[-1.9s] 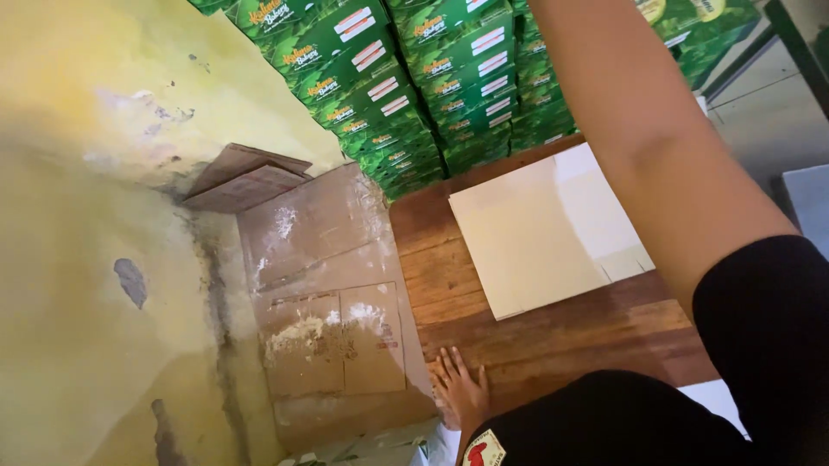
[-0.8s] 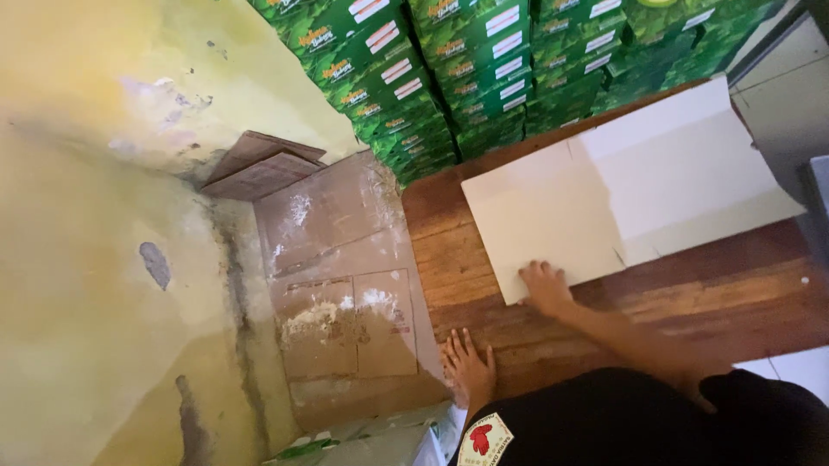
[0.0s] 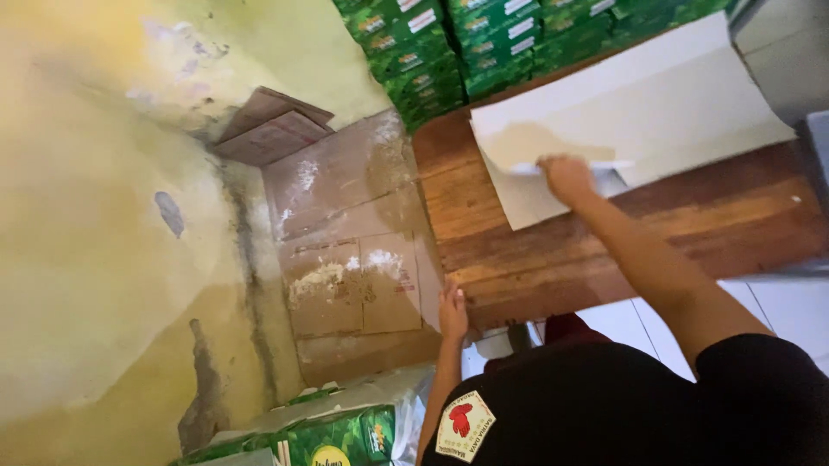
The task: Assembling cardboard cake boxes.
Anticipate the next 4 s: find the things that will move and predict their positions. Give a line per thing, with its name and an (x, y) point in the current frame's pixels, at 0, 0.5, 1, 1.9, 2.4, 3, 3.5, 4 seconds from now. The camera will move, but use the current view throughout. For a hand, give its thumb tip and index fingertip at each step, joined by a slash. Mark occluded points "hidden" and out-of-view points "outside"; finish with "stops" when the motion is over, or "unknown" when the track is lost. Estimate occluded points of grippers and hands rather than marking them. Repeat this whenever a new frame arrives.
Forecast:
green and white cardboard cake box: (624, 119) (540, 190) (554, 216) (564, 232) (579, 249) (550, 246) (513, 249) (506, 238)
left hand: (461, 290)/(458, 281) (502, 292)/(511, 270) (564, 312)/(561, 305) (590, 299)/(584, 309) (615, 305)/(605, 311) (590, 302)/(594, 300) (562, 302)/(554, 289) (541, 228)/(534, 214)
right hand: (544, 164)/(544, 166) (547, 284)/(536, 283) (588, 291)/(605, 265) (587, 295)/(583, 292) (602, 296)/(604, 297) (591, 292)/(594, 288) (544, 284)/(555, 256) (553, 301)/(558, 279)

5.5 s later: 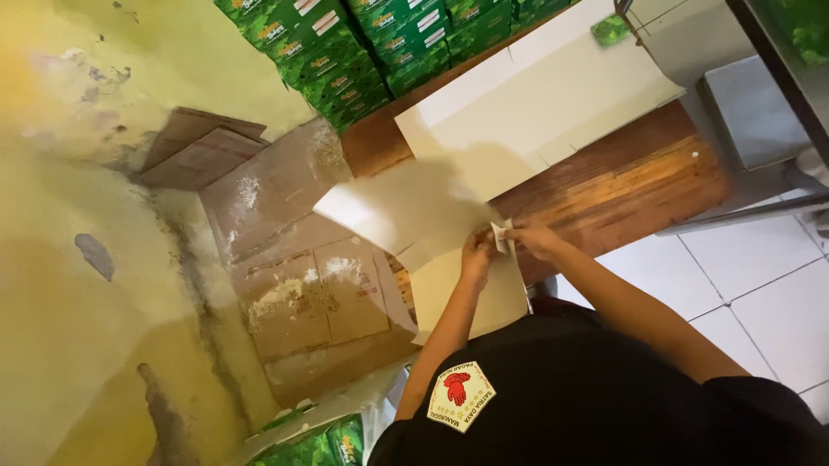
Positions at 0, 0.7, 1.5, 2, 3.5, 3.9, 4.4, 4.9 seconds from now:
green and white cardboard cake box: (438, 236) (449, 271) (448, 247) (449, 254) (455, 250) (473, 255) (486, 243) (502, 219)
left hand: (489, 235)/(489, 231) (490, 232)/(493, 232) (497, 238)/(496, 238) (524, 210)/(506, 204) (478, 220)/(479, 212) (485, 219)/(487, 215) (402, 217)/(381, 214) (437, 229)/(432, 218)
right hand: (499, 232)/(502, 229) (498, 246)/(491, 227) (505, 213)/(505, 198) (510, 223)/(508, 216) (492, 216)/(500, 210) (496, 233)/(504, 215) (540, 200)/(552, 178) (471, 221)/(483, 222)

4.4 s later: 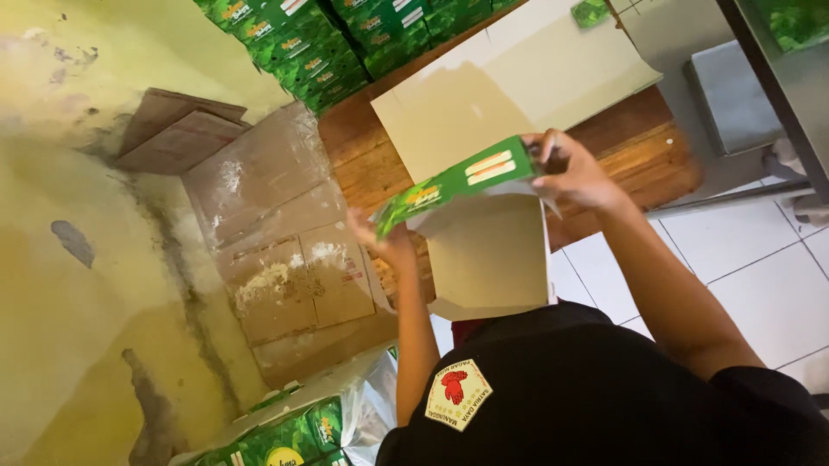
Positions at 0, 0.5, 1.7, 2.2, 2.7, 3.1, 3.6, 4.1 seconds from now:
green and white cardboard cake box: (469, 230) (486, 207) (482, 205) (491, 194) (495, 198) (496, 208) (492, 210) (498, 190)
left hand: (385, 204)/(364, 201) (420, 216)/(416, 205) (442, 199)/(437, 199) (448, 185)/(443, 185) (461, 194)/(453, 184) (473, 190)/(465, 184) (471, 204)/(462, 178) (468, 224)/(446, 202)
right hand: (522, 187)/(535, 164) (454, 208)/(467, 209) (449, 204)/(449, 190) (458, 187)/(457, 169) (472, 190)/(472, 180) (477, 179)/(473, 175) (462, 179)/(458, 171) (475, 168)/(474, 178)

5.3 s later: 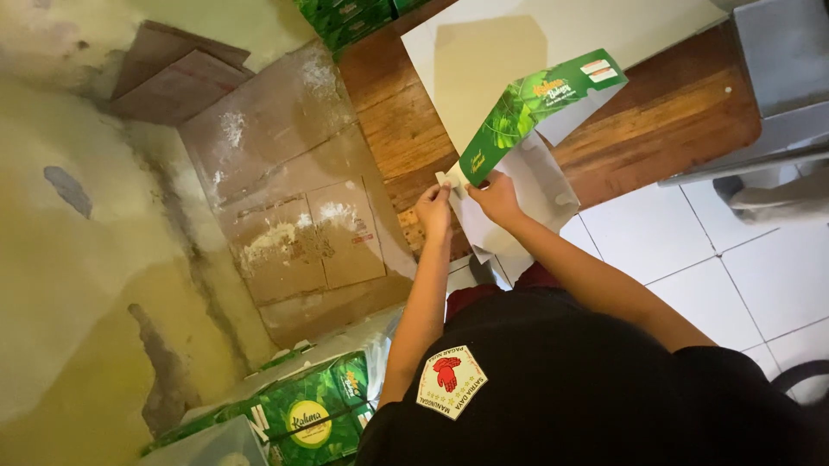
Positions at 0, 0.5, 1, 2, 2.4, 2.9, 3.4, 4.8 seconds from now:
green and white cardboard cake box: (521, 158) (520, 157) (518, 159) (520, 158) (519, 154) (519, 159) (518, 169) (475, 162)
left hand: (448, 185)/(446, 184) (447, 183)/(446, 181) (449, 185)/(446, 183) (453, 189)/(449, 191) (457, 192)/(453, 191) (452, 197)/(450, 198) (448, 205)/(448, 203) (432, 196)/(424, 195)
right hand: (467, 188)/(474, 186) (466, 188)/(471, 185) (462, 194)/(467, 189) (465, 195)/(470, 191) (468, 199)/(471, 195) (468, 204)/(470, 202) (457, 193)/(457, 190) (504, 267)/(491, 245)

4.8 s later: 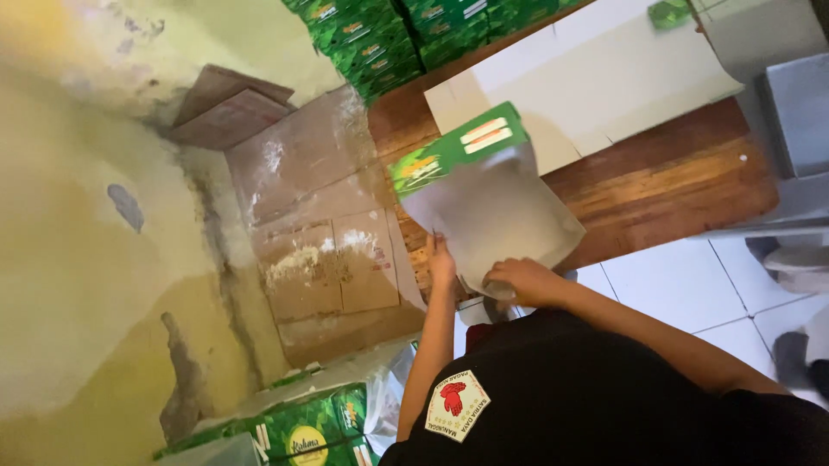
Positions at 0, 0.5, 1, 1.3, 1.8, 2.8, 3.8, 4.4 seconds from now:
green and white cardboard cake box: (482, 201) (488, 189) (500, 185) (498, 191) (503, 216) (492, 244) (520, 244) (517, 273)
left hand: (440, 230)/(434, 228) (475, 252)/(469, 253) (486, 257)/(479, 257) (480, 257)/(473, 258) (485, 275)/(484, 278) (478, 288)/(478, 294) (490, 266)/(465, 247) (457, 262)/(452, 248)
right hand: (503, 304)/(492, 282) (497, 262)/(494, 259) (497, 262)/(488, 255) (494, 269)/(487, 264) (491, 274)/(490, 269) (481, 284)/(482, 282) (561, 224)/(571, 226) (568, 246)/(548, 211)

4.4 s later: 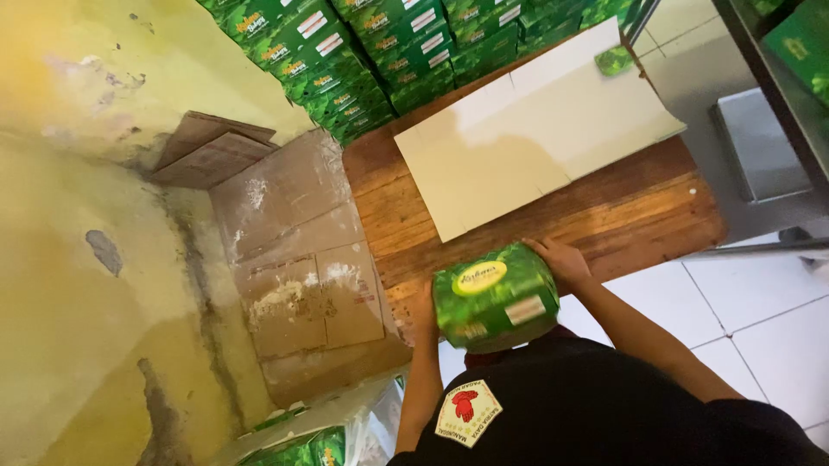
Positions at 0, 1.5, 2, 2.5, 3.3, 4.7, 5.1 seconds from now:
green and white cardboard cake box: (496, 298) (499, 291) (500, 291) (496, 288) (495, 284) (549, 151) outside
left hand: (437, 288)/(433, 275) (471, 321)/(460, 336) (471, 317)/(455, 332) (458, 312)/(444, 327) (466, 316)/(452, 323) (507, 221)/(497, 212) (481, 226)/(448, 205)
right hand: (543, 270)/(522, 236) (536, 295)/(556, 290) (534, 297)/(556, 292) (534, 293)/(552, 293) (533, 297)/(550, 290) (603, 173)/(604, 176) outside

